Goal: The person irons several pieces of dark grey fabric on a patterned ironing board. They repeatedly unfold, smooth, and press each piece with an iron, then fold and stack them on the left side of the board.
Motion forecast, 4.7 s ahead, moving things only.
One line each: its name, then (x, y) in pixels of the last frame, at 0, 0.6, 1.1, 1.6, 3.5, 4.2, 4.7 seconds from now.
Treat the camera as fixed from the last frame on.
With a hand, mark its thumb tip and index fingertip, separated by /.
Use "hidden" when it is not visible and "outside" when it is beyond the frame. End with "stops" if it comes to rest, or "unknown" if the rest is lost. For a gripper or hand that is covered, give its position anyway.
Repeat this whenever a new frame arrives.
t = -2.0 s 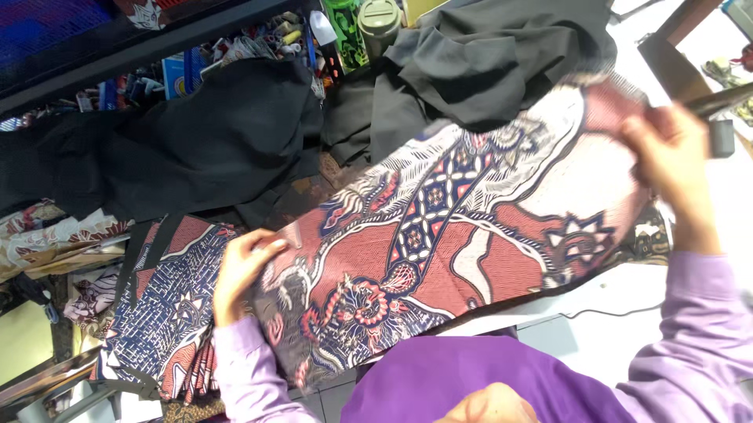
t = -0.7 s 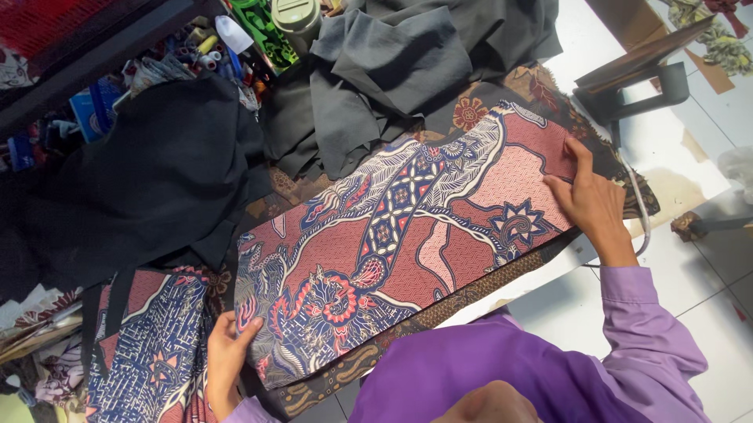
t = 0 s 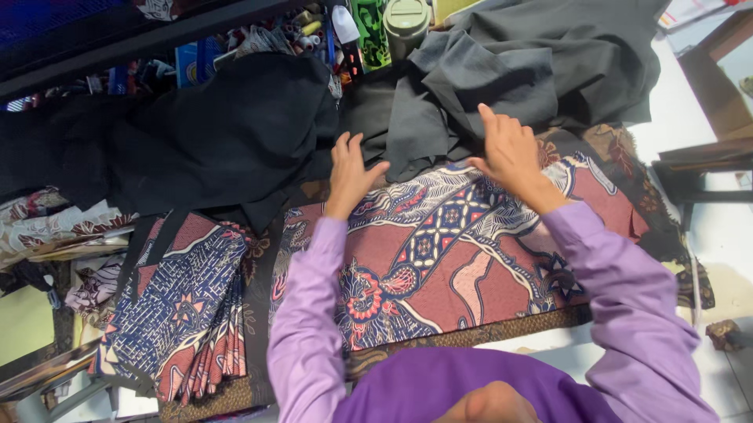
pile of dark grey fabric pieces: (494, 82) (488, 78) (495, 76) (507, 74) (483, 19) (466, 105) (466, 105)
left hand: (386, 167)/(357, 137) (386, 145)/(372, 130) (418, 145)/(406, 136) (379, 130)/(363, 122) (399, 49)/(407, 17) (417, 196)/(415, 167) (361, 243)/(348, 213)
right hand: (472, 162)/(482, 108) (435, 144)/(398, 103) (432, 126)/(392, 105) (415, 124)/(387, 99) unknown

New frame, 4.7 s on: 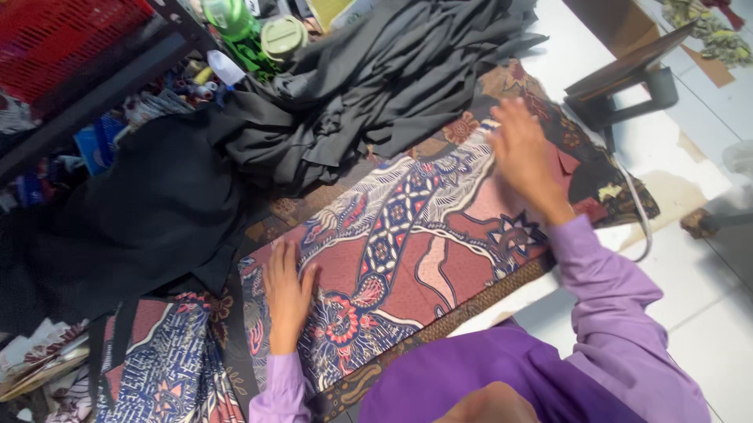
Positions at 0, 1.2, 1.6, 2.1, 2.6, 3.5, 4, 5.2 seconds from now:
clothes iron: (624, 85) (623, 71) (566, 204) (569, 163) (553, 171) (418, 267) (368, 281) (474, 256)
left hand: (318, 261)/(294, 237) (361, 244)/(341, 210) (361, 231)/(339, 199) (364, 233)/(341, 200) (376, 252)/(345, 208) (326, 263)/(303, 222) (215, 306)/(182, 286) (293, 282)/(272, 258)
right hand: (483, 138)/(487, 112) (634, 93)/(655, 79) (562, 187)/(604, 186) (556, 149)/(595, 146) (522, 174)/(541, 157) (409, 295)/(405, 274) (343, 317)/(337, 292) (449, 272)/(451, 251)

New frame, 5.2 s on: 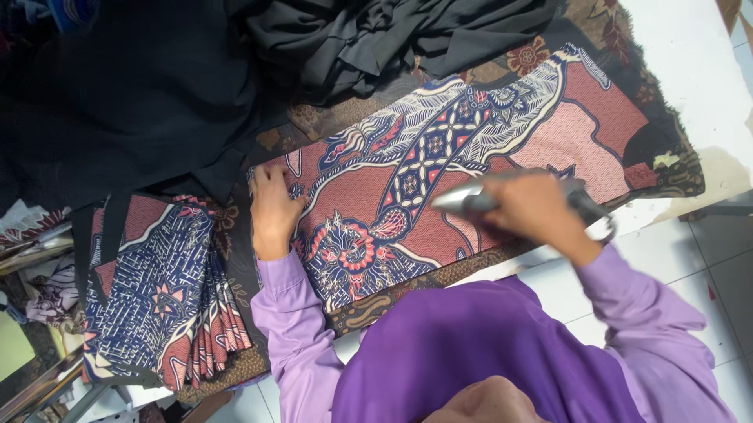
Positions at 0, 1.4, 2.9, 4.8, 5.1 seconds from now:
clothes iron: (506, 202) outside outside stops
left hand: (305, 198)/(285, 168) (303, 188)/(285, 161) outside outside (158, 100)/(165, 94)
right hand: (479, 214)/(486, 192) outside (505, 139)/(510, 104) outside outside

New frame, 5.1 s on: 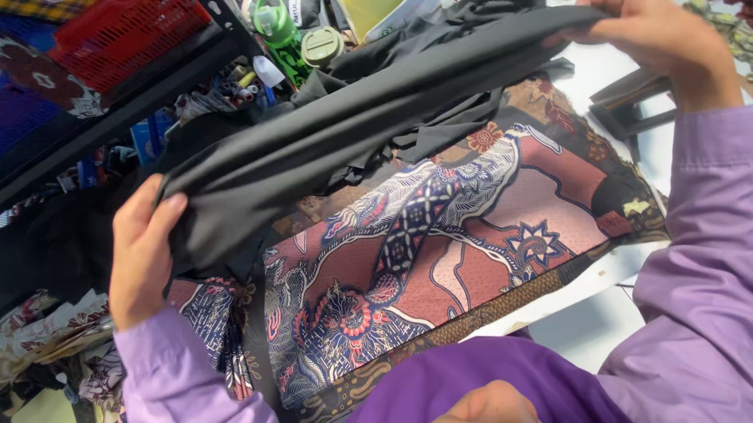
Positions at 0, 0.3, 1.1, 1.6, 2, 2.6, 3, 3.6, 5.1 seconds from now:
single dark grey fabric piece: (371, 115) (393, 219) (442, 264) (453, 256) (453, 256) (453, 256) (453, 256) (445, 263) (450, 264)
left hand: (183, 203)/(190, 199) (212, 281)/(218, 272) (445, 318)/(448, 304) (466, 304)/(460, 268) (464, 306)/(456, 269) (464, 305)/(456, 269) (466, 314)/(467, 289) (476, 323)/(481, 301) (446, 312)/(488, 299)
right hand: (567, 38)/(566, 37) (583, 135)/(579, 129) (567, 224)/(595, 184) (507, 273)/(517, 252) (501, 266)/(515, 255) (737, 256)/outside (580, 239)/(603, 241) (590, 225)/(621, 215) (603, 197)/(639, 171)

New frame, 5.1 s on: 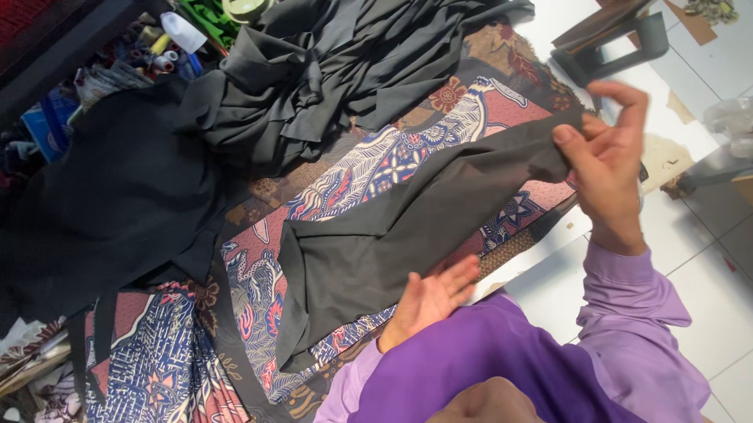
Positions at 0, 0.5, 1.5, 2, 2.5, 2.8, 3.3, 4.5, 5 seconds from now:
single dark grey fabric piece: (412, 229) (389, 152) (395, 217) (392, 221) (396, 219) (400, 220) (398, 228) (374, 227) (380, 230)
left hand: (414, 276)/(455, 255) (179, 267)/(188, 256) (255, 328)/(241, 317) (258, 334)/(242, 326) (285, 312)/(260, 296) (296, 304)/(270, 277) (270, 265)/(247, 246) (299, 273)/(280, 252) (241, 265)/(224, 242)
right hand: (563, 135)/(598, 102) (540, 12)/(547, 0) (546, 153)/(572, 125) (537, 162)/(567, 131) (519, 159)/(524, 139) (568, 124)/(583, 97) (492, 115)/(495, 89) (338, 213)/(320, 194) (337, 213)/(319, 192)

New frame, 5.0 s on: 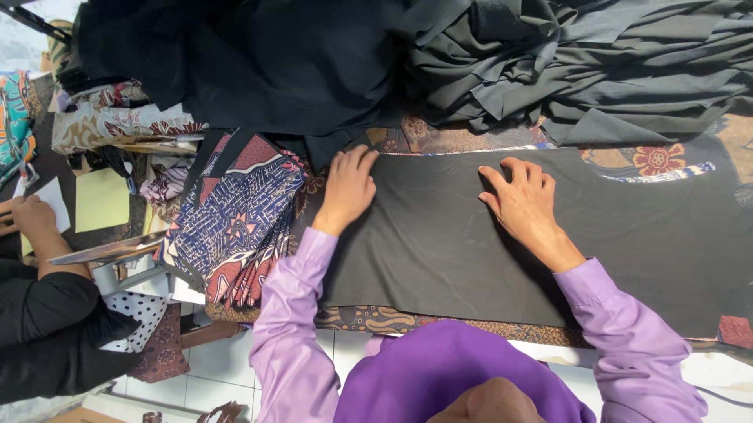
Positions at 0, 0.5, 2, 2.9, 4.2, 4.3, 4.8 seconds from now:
single dark grey fabric piece: (518, 241) (523, 245) (550, 239) stops
left hand: (372, 179)/(375, 152) (415, 204)/(417, 170) (430, 216)/(431, 172) (432, 210)/(432, 166) (480, 241)/(502, 201) (481, 242)/(505, 201) (420, 236)/(426, 184)
right hand: (482, 196)/(483, 167) (481, 202)/(484, 171) (500, 216)/(522, 176) (631, 232)/(688, 212) (677, 223)/(724, 203) (694, 227)/(749, 211) outside

